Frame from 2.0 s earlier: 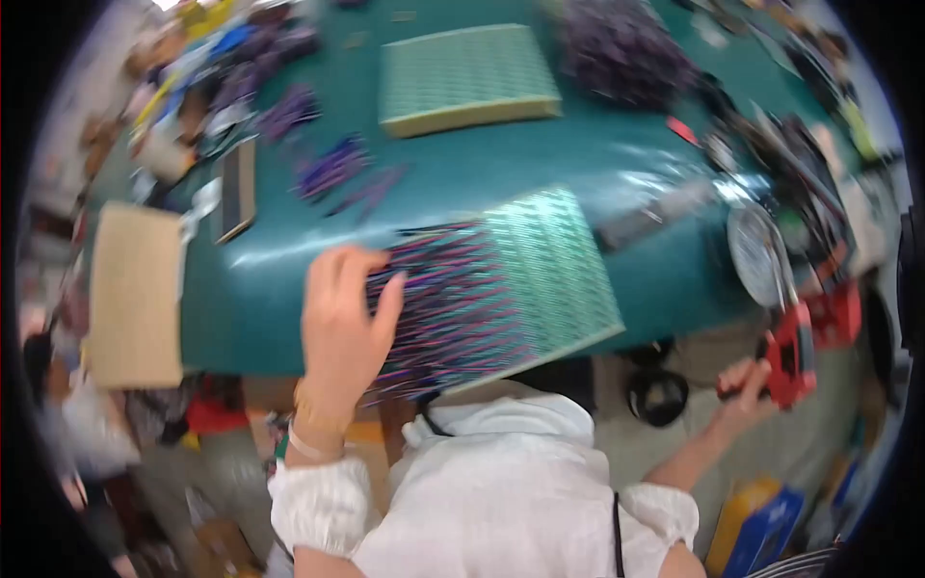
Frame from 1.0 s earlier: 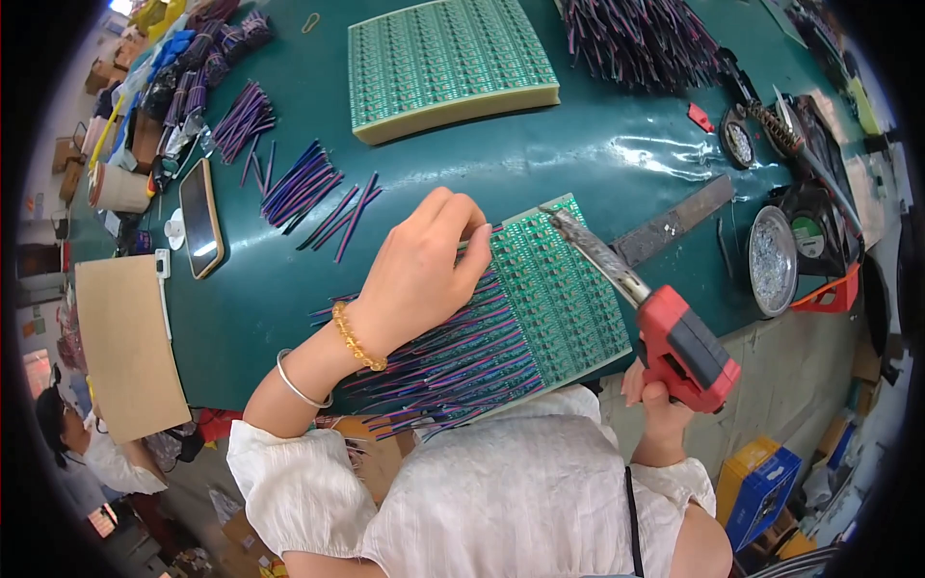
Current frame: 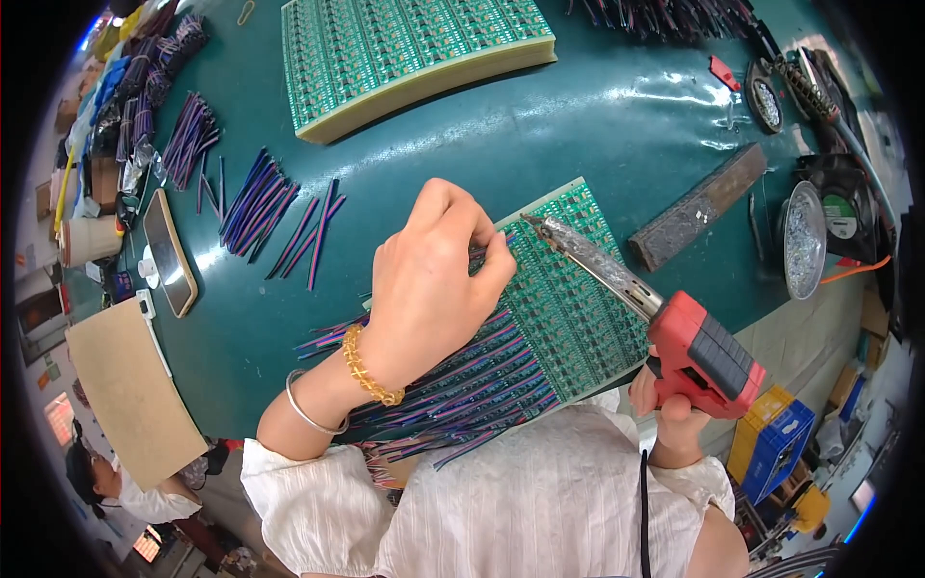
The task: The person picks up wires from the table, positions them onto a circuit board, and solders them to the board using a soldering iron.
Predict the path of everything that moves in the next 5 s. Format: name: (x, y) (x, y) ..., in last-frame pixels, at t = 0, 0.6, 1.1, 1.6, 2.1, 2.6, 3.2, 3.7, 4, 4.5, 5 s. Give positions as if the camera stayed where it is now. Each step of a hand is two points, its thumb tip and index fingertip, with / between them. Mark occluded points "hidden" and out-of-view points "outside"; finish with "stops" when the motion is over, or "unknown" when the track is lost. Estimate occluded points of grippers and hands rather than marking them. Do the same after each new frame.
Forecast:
red soldering gun: (689, 338) (693, 347) (691, 362) (697, 360) (696, 362) (708, 356) (694, 334) (675, 327) (688, 328) (695, 319) (699, 318)
short multicolored ribbon wire: (478, 251) (491, 252) (493, 252) (496, 249) (498, 249) (492, 243) (484, 237) (509, 224) (493, 229) (466, 237) (439, 246)
short multicolored ribbon wire: (321, 234) (321, 234) (321, 234) (321, 234) (321, 234) (321, 234) (321, 234) (321, 234) (321, 234) (321, 234) (334, 182)
right hand: (664, 415)/(640, 373) (659, 416)/(634, 372) (639, 402)/(639, 384) (640, 398)/(638, 386) (664, 436)/(647, 379) (679, 430)/(658, 341) (683, 411)/(662, 326) (647, 402)/(650, 356) (664, 406)/(656, 322) (673, 398)/(659, 313) (678, 390)/(662, 309)

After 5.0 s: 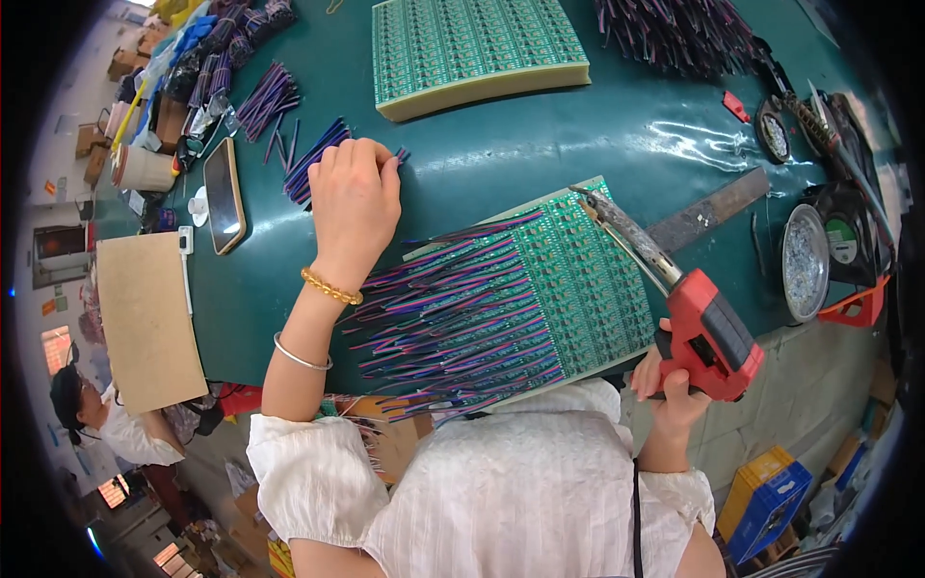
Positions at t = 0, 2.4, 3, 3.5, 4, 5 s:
red soldering gun: (701, 316) (696, 354) (700, 363) (697, 375) (706, 368) (727, 348)
short multicolored ribbon wire: (399, 156) (545, 219) hidden hidden hidden (488, 249)
short multicolored ribbon wire: (372, 191) (372, 191) (372, 191) (372, 191) (372, 191) (395, 170)
left hand: (392, 165)/(384, 162) (530, 230)/(521, 229) unknown
right hand: (677, 377)/(668, 312) (678, 409)/(650, 373) (662, 419)/(645, 393) (655, 423)/(648, 405) (664, 422)/(654, 396) (699, 410)/(689, 340)

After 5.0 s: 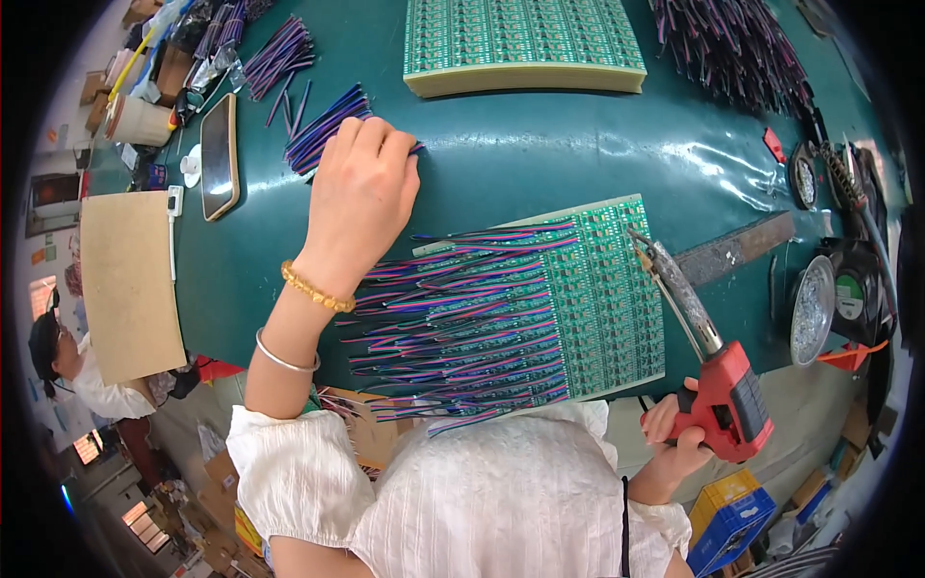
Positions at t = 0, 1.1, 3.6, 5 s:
red soldering gun: (728, 384) (699, 414) (703, 413) (712, 436)
short multicolored ribbon wire: (415, 149) (545, 266) (567, 253) (572, 258)
left hand: (402, 153)/(398, 144) (557, 255)/(540, 254) stops
right hand: (694, 443)/(691, 369) (660, 448)/(634, 438) (655, 476)/(663, 388) (644, 475)/(642, 456)

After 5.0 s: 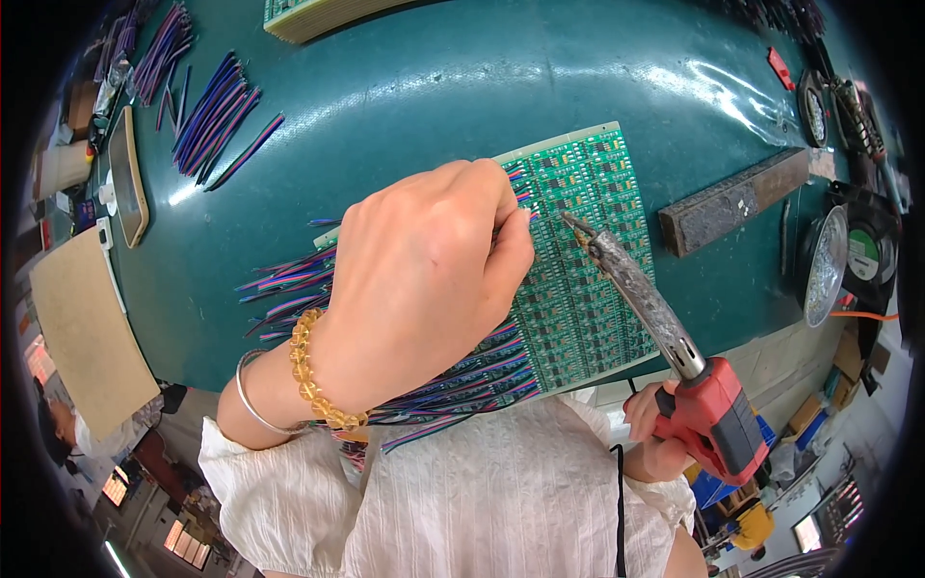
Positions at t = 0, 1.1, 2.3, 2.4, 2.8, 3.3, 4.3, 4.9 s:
red soldering gun: (713, 403) (708, 396) (695, 393) (696, 395) (746, 421) (818, 423) (718, 390) (720, 395)
short multicolored ribbon wire: (528, 214) (529, 216) (526, 216) (525, 216) (482, 224) (433, 217) (529, 210) (527, 208)
left hand: (507, 216)/(484, 219) (505, 218)/(488, 222) (506, 224)/(478, 231) (506, 223)/(478, 230) (510, 212)/(487, 215) (482, 206)/(459, 209) (504, 219)/(496, 226) (501, 216)/(492, 224)
right hand: (640, 446)/(636, 429) (638, 450)/(638, 432) (633, 435)/(626, 418) (631, 434)/(627, 421) (692, 465)/(697, 381) (786, 435)/(802, 388) (673, 467)/(639, 424) (668, 476)/(646, 416)

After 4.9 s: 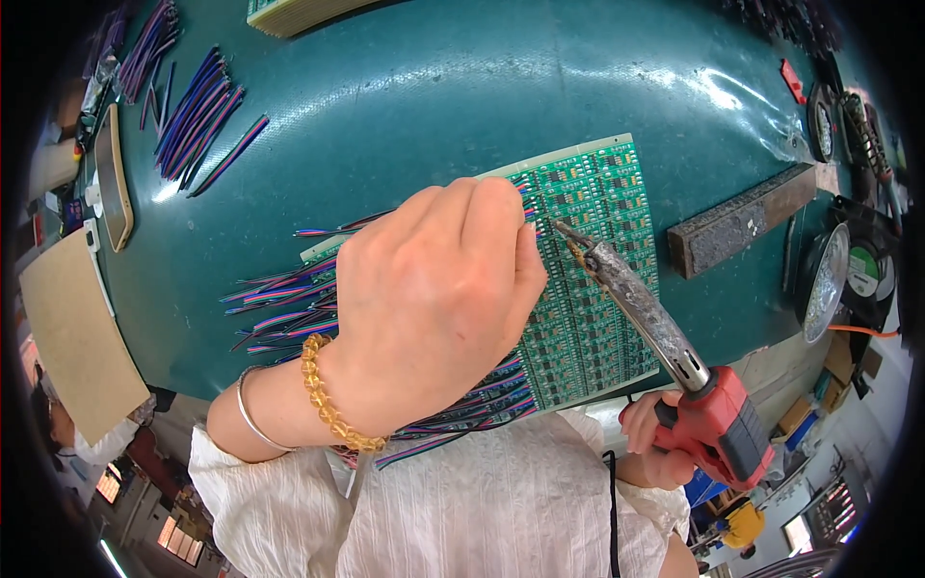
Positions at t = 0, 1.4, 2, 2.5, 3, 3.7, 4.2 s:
red soldering gun: (718, 410) (709, 404) (723, 396) (734, 380) (744, 383) (748, 388) (750, 404)
short multicolored ribbon wire: (530, 217) hidden (529, 217) (522, 200) (489, 213) (444, 232) hidden
short multicolored ribbon wire: (230, 156) (230, 156) (230, 156) (230, 156) (230, 156) (240, 154) (493, 273)
right hand: (664, 490)/(644, 428) (634, 454)/(640, 435) (681, 469)/(663, 362) (701, 453)/(671, 354) (712, 452)/(688, 350) (722, 447)/(702, 356) (720, 465)/(702, 371)

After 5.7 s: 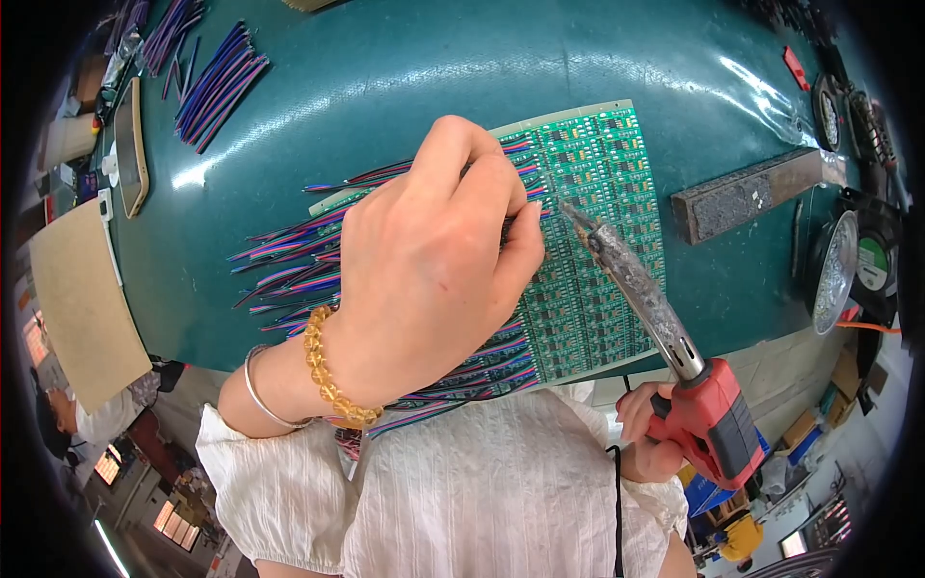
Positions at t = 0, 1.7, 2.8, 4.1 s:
red soldering gun: (710, 405) (705, 412) (747, 401) (701, 413)
short multicolored ribbon wire: (510, 221) (539, 206) (462, 227) hidden
short multicolored ribbon wire: hidden hidden (327, 184) (547, 225)
left hand: (509, 210)/(496, 207) (510, 208)/(497, 205) (353, 160)/(350, 157) (511, 227)/(506, 223)
right hand: (638, 450)/(629, 432) (628, 448)/(630, 434) (705, 465)/(702, 361) (628, 462)/(632, 435)

